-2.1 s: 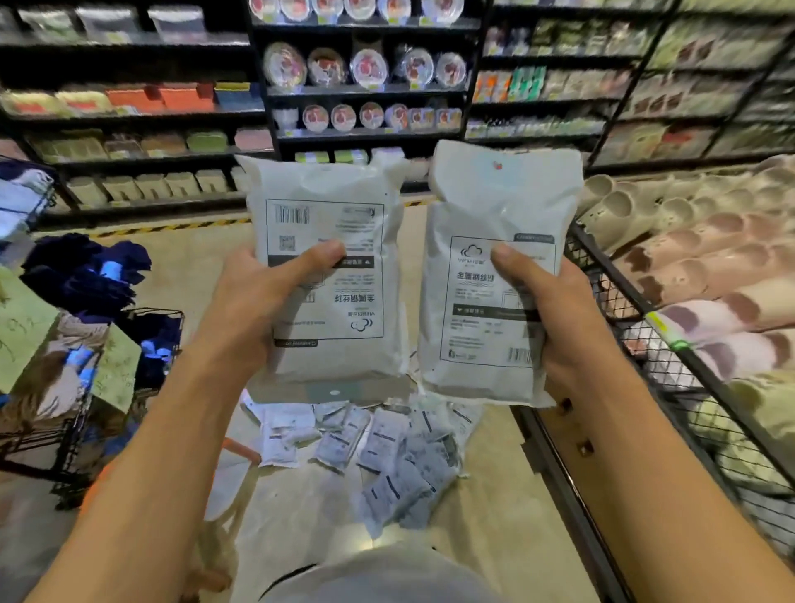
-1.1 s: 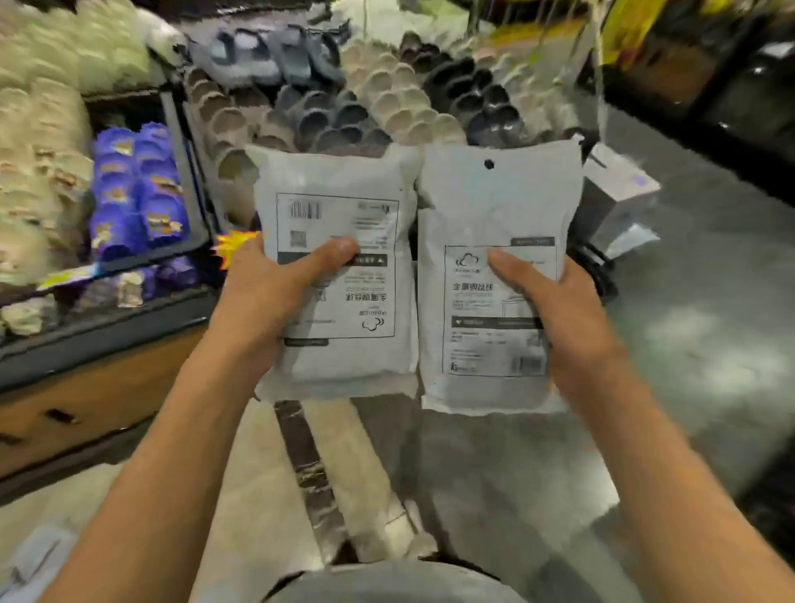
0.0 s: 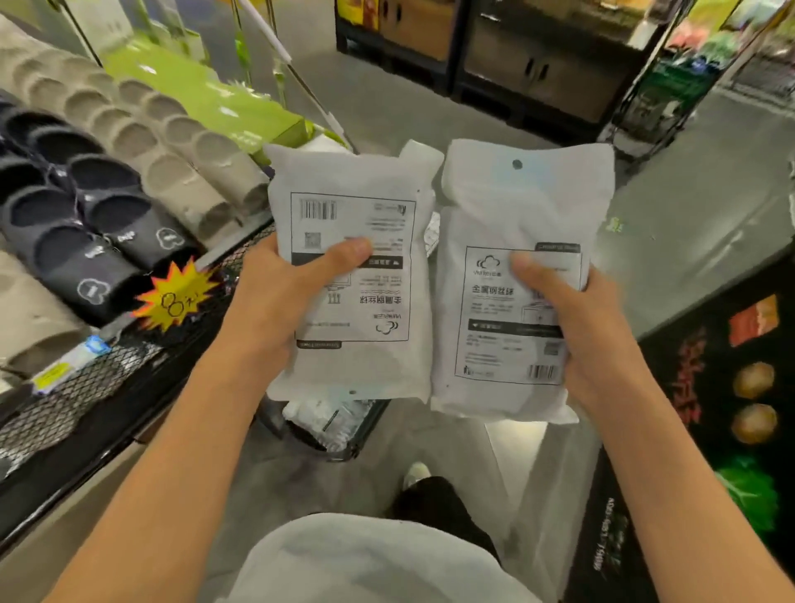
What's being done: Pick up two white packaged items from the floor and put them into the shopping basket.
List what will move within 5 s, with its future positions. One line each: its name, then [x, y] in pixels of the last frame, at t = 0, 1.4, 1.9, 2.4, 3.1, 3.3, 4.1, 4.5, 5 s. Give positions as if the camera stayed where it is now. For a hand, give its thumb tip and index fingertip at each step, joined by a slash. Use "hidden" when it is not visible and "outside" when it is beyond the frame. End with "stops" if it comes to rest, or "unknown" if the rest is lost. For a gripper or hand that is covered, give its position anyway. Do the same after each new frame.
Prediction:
white packaged item: [353, 274] [317, 360] [323, 393] [328, 395] [329, 400] [330, 396] [334, 388] [334, 388] hidden
white packaged item: [517, 282] [344, 310] [348, 354] [350, 364] [345, 363] [345, 363] [345, 363] [345, 363] hidden
left hand: [364, 248]/[354, 226] [313, 347]/[303, 351] [319, 382]/[310, 385] [324, 384]/[317, 384] [326, 387]/[319, 396] [325, 387]/[304, 406] [277, 368]/[240, 375] [59, 537]/outside unknown
right hand: [514, 260]/[518, 253] [340, 315]/[340, 310] [343, 357]/[345, 352] [352, 360]/[349, 342] [336, 359]/[327, 338] [333, 360]/[323, 339] [308, 342]/[280, 318] [168, 411]/[70, 397] unknown

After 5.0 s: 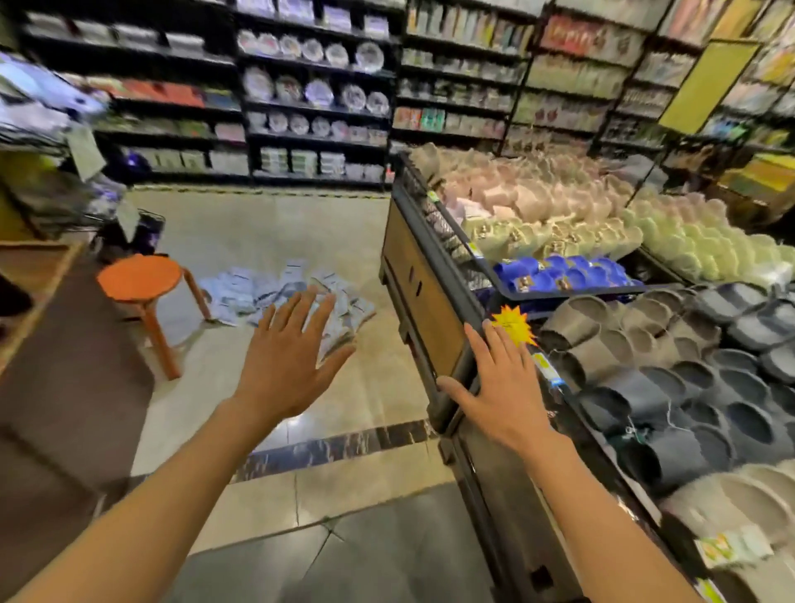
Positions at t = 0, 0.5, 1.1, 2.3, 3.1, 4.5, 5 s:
white packaged item: hidden hidden hidden [283, 321] [290, 328] [287, 259] [306, 132]
white packaged item: hidden [301, 337] [301, 337] [301, 337] [301, 337] [328, 258] [346, 153]
left hand: [351, 344]/[327, 302] [295, 244]/[275, 230] [278, 189]/[264, 186] [293, 302]/[287, 296] [296, 337]/[295, 333] [286, 262]/[280, 260] [306, 135]/[299, 143]
right hand: [446, 371]/[469, 324] [355, 254]/[371, 236] [318, 187]/[330, 180] [314, 300]/[320, 291] [316, 312]/[320, 303] [326, 257]/[327, 256] [346, 148]/[347, 148]

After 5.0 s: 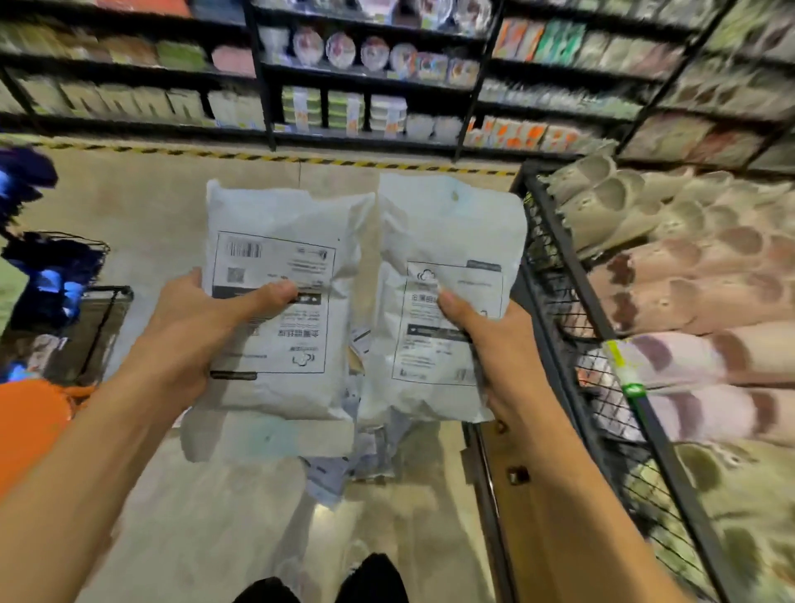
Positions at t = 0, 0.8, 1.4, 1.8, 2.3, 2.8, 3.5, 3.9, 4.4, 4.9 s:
white packaged item: [278, 321] hidden hidden hidden hidden hidden hidden hidden hidden outside
white packaged item: [441, 298] hidden hidden hidden hidden hidden hidden hidden hidden outside
left hand: [293, 287]/[278, 274] [630, 548]/[608, 469] unknown
right hand: [443, 298]/[446, 279] outside unknown

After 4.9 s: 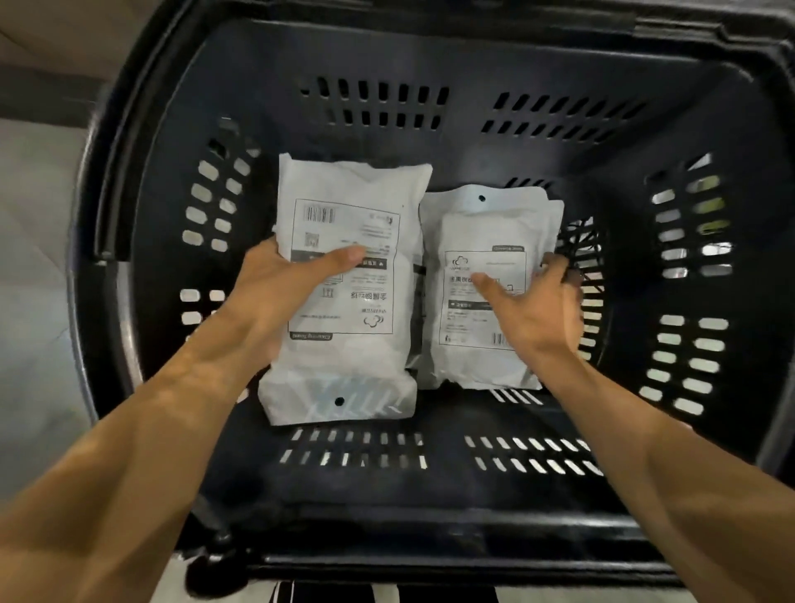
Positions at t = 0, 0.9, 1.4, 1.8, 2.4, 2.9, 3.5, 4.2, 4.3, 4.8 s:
white packaged item: [345, 291] [338, 326] [338, 326] [338, 326] hidden hidden hidden hidden hidden hidden
white packaged item: [489, 292] [535, 379] [535, 379] [535, 379] hidden hidden hidden hidden hidden hidden
left hand: [364, 257]/[349, 239] [369, 214]/[322, 94] unknown
right hand: [475, 274]/[542, 258] [458, 246]/[543, 79] unknown

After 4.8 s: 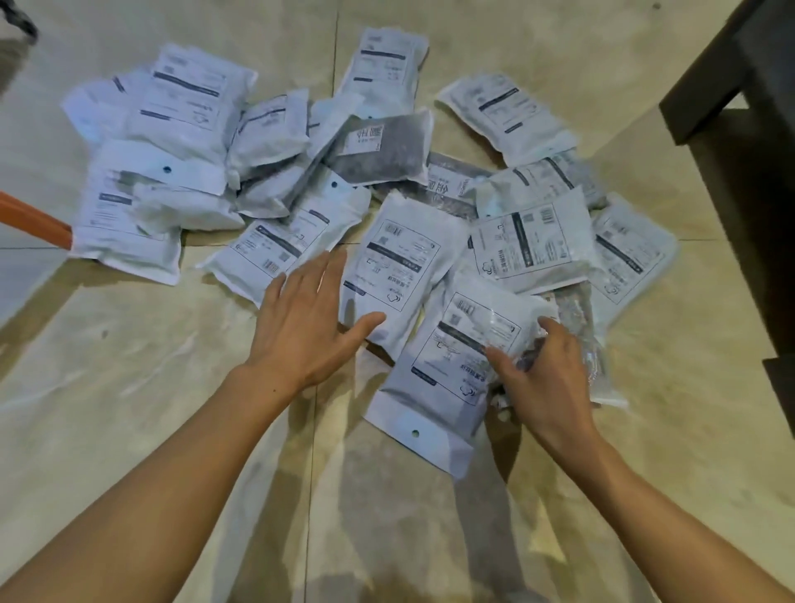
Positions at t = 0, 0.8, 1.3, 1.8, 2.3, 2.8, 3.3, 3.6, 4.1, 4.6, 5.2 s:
white packaged item: [397, 267] [383, 279] [376, 299] [300, 171] hidden hidden hidden hidden hidden hidden hidden
white packaged item: [457, 370] [462, 351] [465, 332] [505, 235] hidden hidden hidden hidden hidden hidden hidden
left hand: [379, 310]/[336, 249] [385, 263]/[346, 248] [403, 278]/[378, 275] [302, 150]/[256, 112] unknown
right hand: [486, 355]/[533, 327] [477, 318]/[488, 305] [474, 301]/[482, 279] [512, 193]/[526, 156] unknown

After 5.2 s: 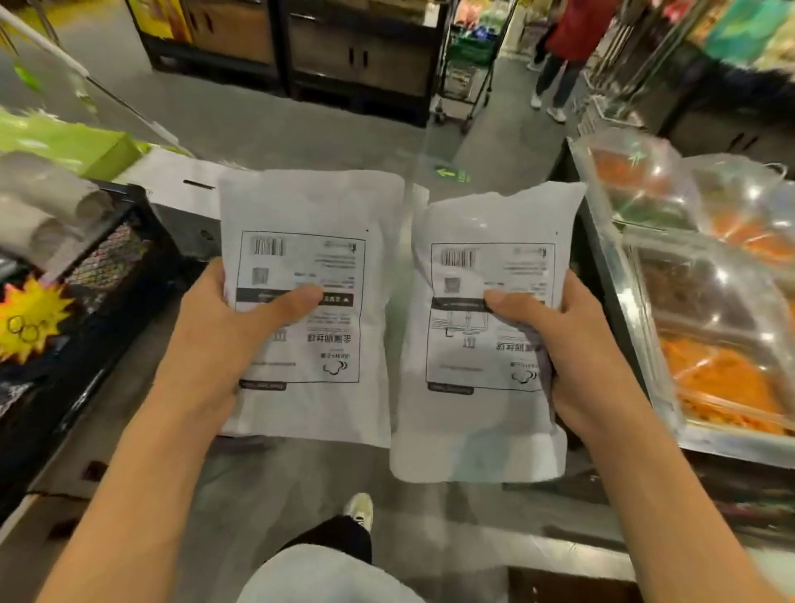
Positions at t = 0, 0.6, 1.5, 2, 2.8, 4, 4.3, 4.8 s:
white packaged item: [311, 307] [251, 177] [195, 312] [235, 373] [256, 391] [253, 369] [253, 369] hidden
white packaged item: [487, 333] [359, 167] [241, 252] [257, 327] [270, 348] [268, 329] [268, 329] hidden
left hand: [317, 295]/[285, 255] [254, 160]/[217, 159] [191, 290]/[167, 315] [232, 360]/[216, 374] [251, 377]/[239, 389] [170, 322]/[121, 336] [102, 321]/[3, 370] outside
right hand: [492, 300]/[502, 260] [349, 137]/[349, 126] [225, 244]/[217, 238] [241, 325]/[239, 319] [255, 341]/[243, 326] [188, 294]/[151, 278] [139, 285]/[51, 274] outside

